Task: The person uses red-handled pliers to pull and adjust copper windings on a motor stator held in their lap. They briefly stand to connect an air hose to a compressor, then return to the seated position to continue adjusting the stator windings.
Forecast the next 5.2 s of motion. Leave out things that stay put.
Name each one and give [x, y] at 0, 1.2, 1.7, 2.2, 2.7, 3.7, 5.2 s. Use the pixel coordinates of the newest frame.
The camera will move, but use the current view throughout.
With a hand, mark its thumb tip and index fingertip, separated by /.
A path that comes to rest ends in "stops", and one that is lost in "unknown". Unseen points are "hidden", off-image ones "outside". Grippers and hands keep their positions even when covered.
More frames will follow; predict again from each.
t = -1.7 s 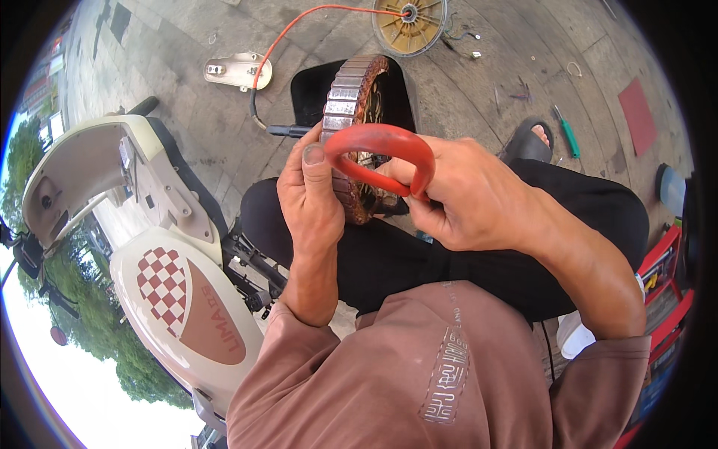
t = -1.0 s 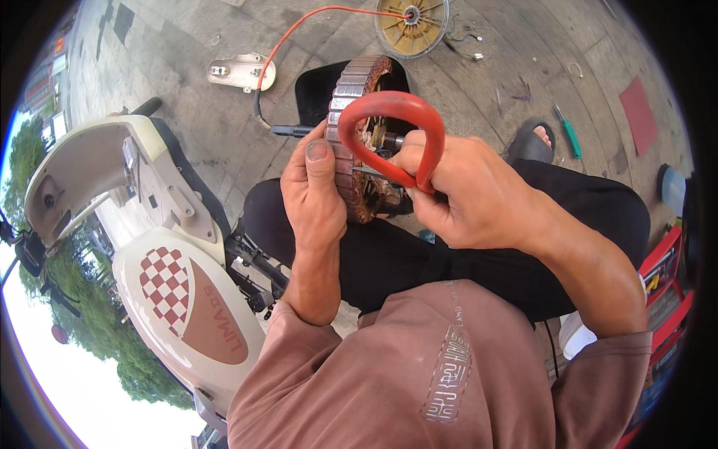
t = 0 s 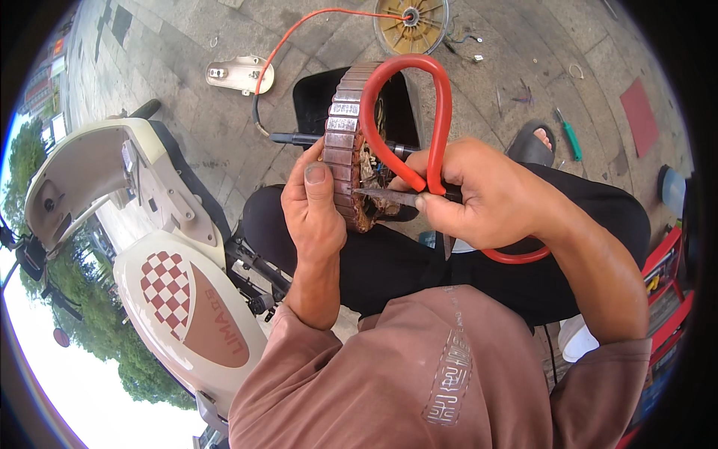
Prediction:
red loop-handled scissors (pliers): [434, 191] [434, 209] [431, 205] [429, 204] [421, 210] [410, 235] [449, 224]
left hand: [307, 168]/[327, 137] [323, 190]/[326, 152] [317, 185]/[323, 149] [319, 180]/[329, 148] [321, 181]/[333, 148] [319, 175]/[341, 143] [319, 195]/[321, 158]
right hand: [436, 209]/[416, 192] [427, 224]/[414, 207] [424, 220]/[415, 210] [425, 218]/[408, 205] [417, 222]/[405, 207] [416, 229]/[392, 197] [435, 235]/[423, 224]

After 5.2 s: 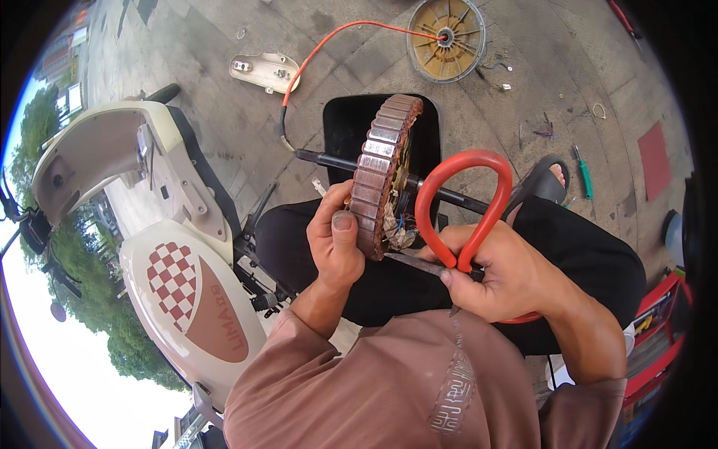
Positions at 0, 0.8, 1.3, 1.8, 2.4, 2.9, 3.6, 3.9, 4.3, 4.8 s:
red loop-handled scissors (pliers): [461, 267] [479, 268] [462, 274] [457, 274] [460, 260] [486, 225] [486, 172] [481, 166] [465, 189] [450, 205]
left hand: [342, 220]/[345, 179] [337, 219]/[345, 179] [336, 241]/[339, 191] [328, 239]/[349, 196] [333, 205]/[348, 169] [346, 139]/[377, 145] [377, 122]/[398, 119] [375, 119]/[397, 117] [375, 130]/[396, 123] [372, 143]/[385, 125]
right hand: [447, 276]/[438, 264] [468, 278]/[452, 262] [454, 286]/[442, 268] [452, 283]/[446, 271] [451, 266]/[440, 248] [469, 233]/[453, 202] [480, 172]/[457, 150] [476, 160]/[454, 139] [468, 179]/[442, 154] [465, 194]/[425, 164]

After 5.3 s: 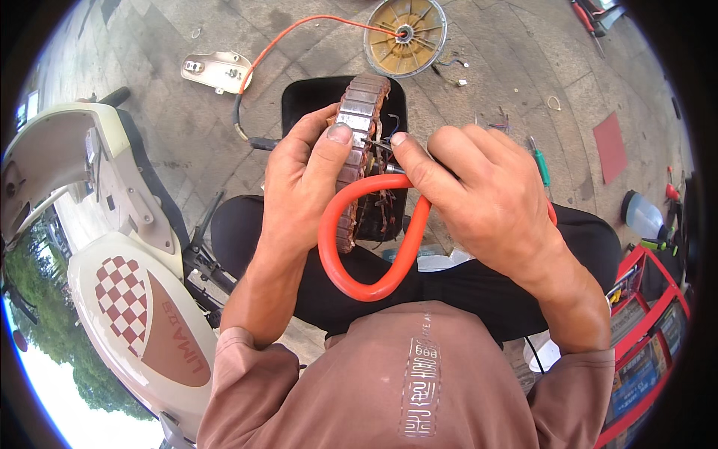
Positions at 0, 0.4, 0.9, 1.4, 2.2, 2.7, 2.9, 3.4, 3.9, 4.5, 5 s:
red loop-handled scissors (pliers): [422, 185] [424, 187] [415, 183] [416, 178] [413, 186] [413, 185] [433, 199] [489, 179] [459, 215] [441, 205] [418, 212]
left hand: [340, 123]/[350, 106] [339, 128]/[353, 110] [340, 133]/[352, 113] [338, 127]/[356, 112] [335, 142]/[346, 119] [334, 139]/[346, 117] [334, 139]/[345, 117] [334, 150]/[340, 120] [333, 169]/[335, 133] [340, 163]/[342, 128] [337, 171]/[340, 131]
right hand: [431, 185]/[409, 145] [434, 183]/[403, 145] [429, 185]/[401, 152] [431, 180]/[404, 143] [425, 186]/[407, 155] [427, 186]/[408, 154] [442, 187]/[407, 162] [473, 192]/[474, 146] [445, 237]/[430, 196] [439, 200]/[429, 174] [434, 219]/[415, 180]

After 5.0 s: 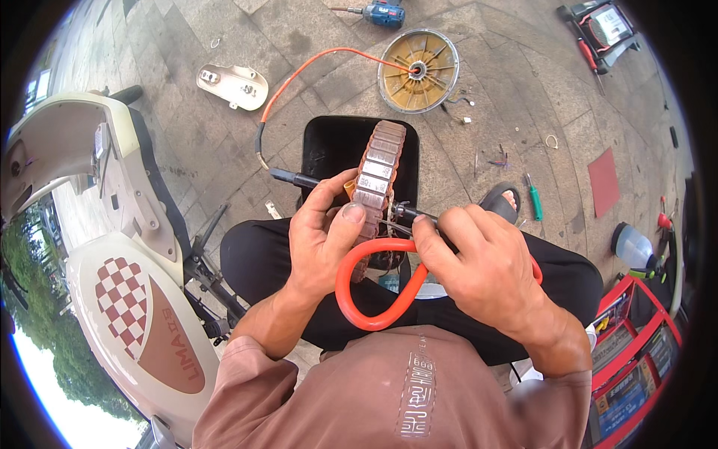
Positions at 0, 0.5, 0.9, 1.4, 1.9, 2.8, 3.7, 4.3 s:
red loop-handled scissors (pliers): [424, 249] [414, 253] [411, 254] [412, 256] [411, 260] [435, 248] [422, 247] [424, 244]
right hand: [436, 255]/[424, 222] [432, 264]/[419, 232] [428, 263]/[421, 232] [427, 264]/[423, 241] [424, 267]/[421, 246] [429, 254]/[426, 240] stops

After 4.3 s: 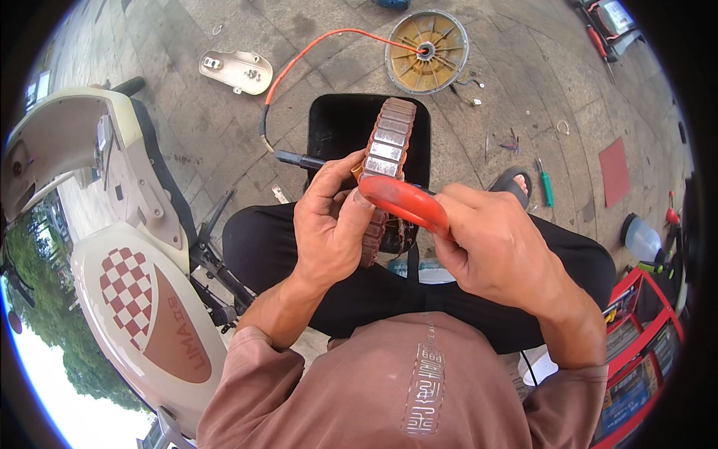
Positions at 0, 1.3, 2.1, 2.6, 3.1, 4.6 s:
red loop-handled scissors (pliers): [438, 226] [477, 216] [488, 225] [482, 211] [461, 211] [433, 234]
left hand: [368, 190]/[365, 152] [362, 204]/[359, 158] [364, 213]/[358, 164] [365, 168]/[369, 133] [361, 184]/[362, 150] [355, 192]/[361, 164]
right hand: [441, 237]/[441, 223] [461, 227]/[451, 210] [475, 233]/[474, 211] [471, 221]/[474, 204] [453, 219]/[453, 197] [433, 239]/[432, 224]

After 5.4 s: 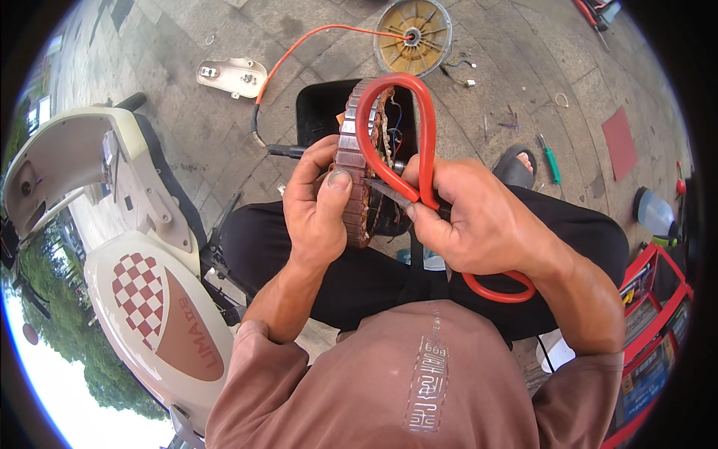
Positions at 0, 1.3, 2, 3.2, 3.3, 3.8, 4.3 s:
red loop-handled scissors (pliers): [425, 203] [422, 201] [417, 196] [412, 192] [413, 193] [418, 200] [416, 193]
left hand: [340, 176]/[347, 148] [334, 173]/[341, 142] [329, 174]/[335, 145] [329, 172]/[336, 145] [328, 174]/[337, 146] [327, 174]/[334, 142] [327, 170]/[332, 139]

